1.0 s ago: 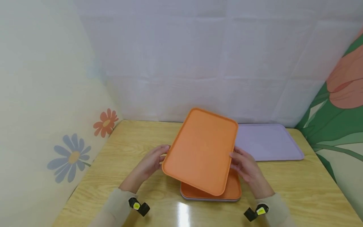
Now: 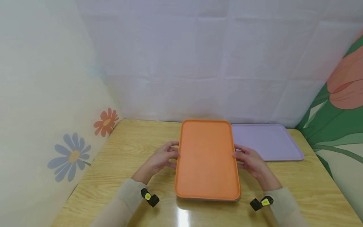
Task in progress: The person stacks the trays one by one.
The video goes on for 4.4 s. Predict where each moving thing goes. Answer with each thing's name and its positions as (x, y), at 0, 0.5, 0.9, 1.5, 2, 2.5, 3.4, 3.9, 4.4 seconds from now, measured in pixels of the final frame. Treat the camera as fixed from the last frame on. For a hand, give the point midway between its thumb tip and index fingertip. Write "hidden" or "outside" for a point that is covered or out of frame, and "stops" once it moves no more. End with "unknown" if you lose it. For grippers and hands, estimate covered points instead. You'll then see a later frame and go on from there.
left hand: (169, 147) (171, 149) (173, 150) (174, 151) (174, 151) (174, 152) stops
right hand: (221, 148) (221, 150) (221, 151) (222, 152) (222, 153) (221, 154) (237, 151) (260, 147) unknown

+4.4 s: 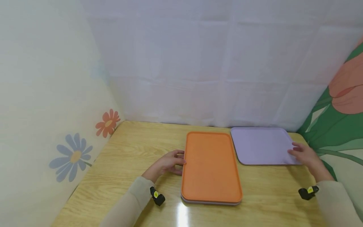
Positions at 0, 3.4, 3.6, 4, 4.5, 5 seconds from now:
lavender plastic tray: (266, 146) hidden (250, 142) (237, 144) (228, 146) (224, 150)
left hand: (174, 156) (174, 155) (173, 152) (173, 145) (176, 142) (175, 146)

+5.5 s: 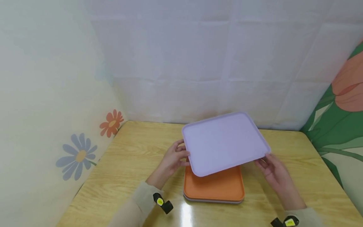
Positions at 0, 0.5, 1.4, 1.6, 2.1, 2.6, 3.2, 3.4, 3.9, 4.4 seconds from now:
lavender plastic tray: (224, 143) (221, 137) (220, 138) (218, 143) (215, 157) (216, 161) (217, 160) (217, 159) (216, 159) hidden
right hand: (250, 151) (231, 150) (229, 148) (230, 148) (230, 151) (227, 148) stops

